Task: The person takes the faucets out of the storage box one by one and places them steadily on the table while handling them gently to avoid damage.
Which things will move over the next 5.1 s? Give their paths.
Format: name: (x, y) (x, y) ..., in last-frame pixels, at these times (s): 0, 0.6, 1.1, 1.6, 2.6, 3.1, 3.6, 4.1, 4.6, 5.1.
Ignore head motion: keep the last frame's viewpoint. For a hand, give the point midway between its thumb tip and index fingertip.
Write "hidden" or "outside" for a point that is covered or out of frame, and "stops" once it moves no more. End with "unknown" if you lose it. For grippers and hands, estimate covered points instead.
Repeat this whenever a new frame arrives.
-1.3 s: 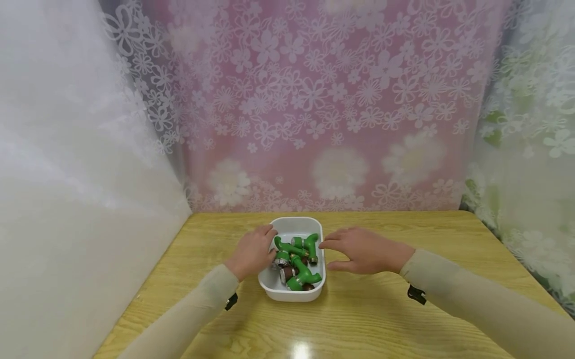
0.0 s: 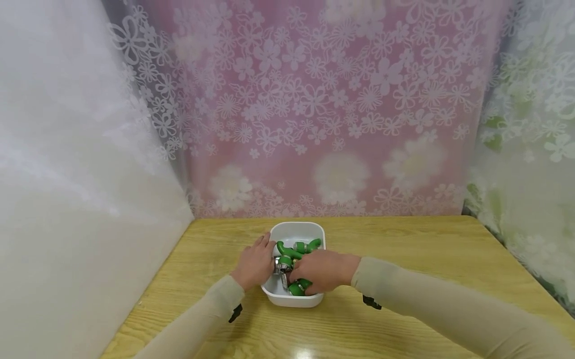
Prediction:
green faucet: (303, 283) (303, 283) (305, 273) (314, 258) (353, 251) (354, 251) (349, 248) (354, 251) stops
right hand: (304, 287) (304, 283) (310, 272) (318, 259) (357, 252) (359, 251) (349, 249) (350, 244) (354, 243) (355, 245)

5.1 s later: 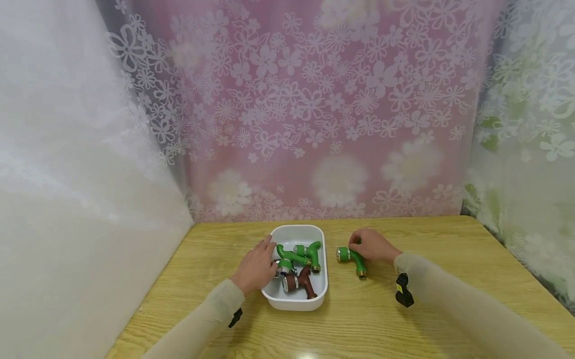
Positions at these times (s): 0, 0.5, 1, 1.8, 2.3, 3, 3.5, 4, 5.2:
green faucet: (354, 256) (354, 255) (347, 255) (340, 254) (339, 253) (338, 254) (341, 258) stops
right hand: (355, 246) (352, 252) (348, 253) (340, 250) (339, 250) (339, 250) (336, 248) (321, 242) (292, 262)

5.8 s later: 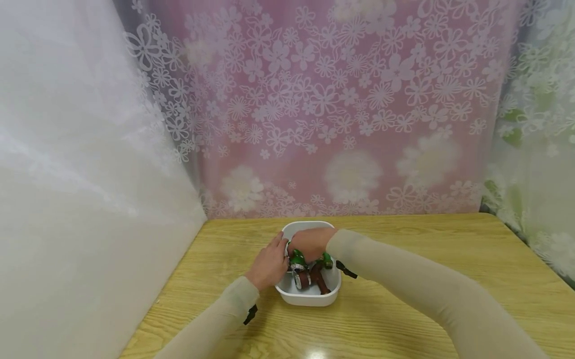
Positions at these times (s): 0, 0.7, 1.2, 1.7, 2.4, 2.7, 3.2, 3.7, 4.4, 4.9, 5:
green faucet: (297, 255) (300, 250) (312, 244) (335, 239) (357, 240) (365, 239) (374, 242) (380, 245) stops
right hand: (305, 260) (304, 249) (315, 246) (335, 244) (359, 243) (366, 241) (375, 244) stops

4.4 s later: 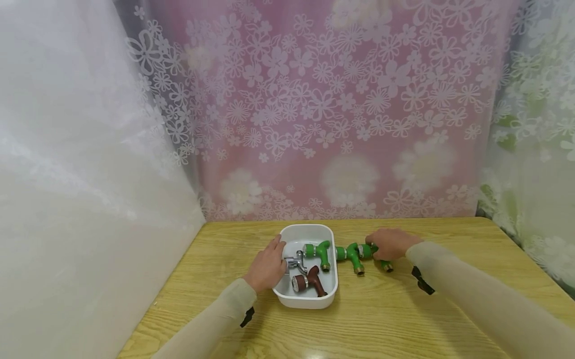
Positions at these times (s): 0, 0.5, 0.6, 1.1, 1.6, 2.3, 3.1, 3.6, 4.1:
right hand: (375, 252) (374, 251) (374, 251) (361, 254) (360, 257) (370, 252) (370, 251) (358, 245) (333, 240)

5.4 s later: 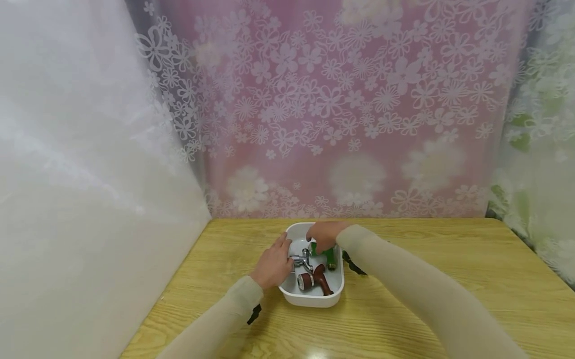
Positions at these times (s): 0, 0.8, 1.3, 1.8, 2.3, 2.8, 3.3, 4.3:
green faucet: (326, 251) (324, 251) (322, 249) (326, 244) (346, 243) (369, 244) (390, 246) (412, 254)
right hand: (317, 247) (316, 249) (311, 245) (315, 241) (337, 239) (361, 242) (379, 244) (404, 247)

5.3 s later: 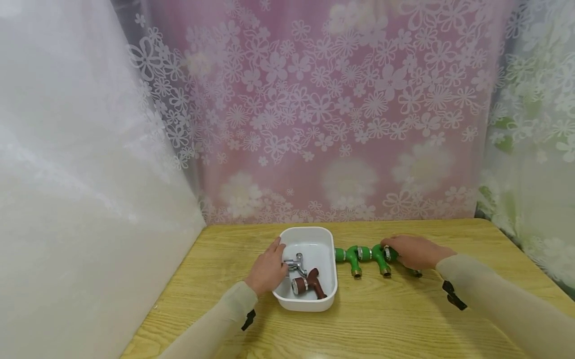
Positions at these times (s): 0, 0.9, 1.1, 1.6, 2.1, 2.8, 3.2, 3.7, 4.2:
right hand: (394, 251) (392, 249) (392, 249) (380, 246) (349, 245) (314, 246) (307, 250) (301, 260) (302, 265)

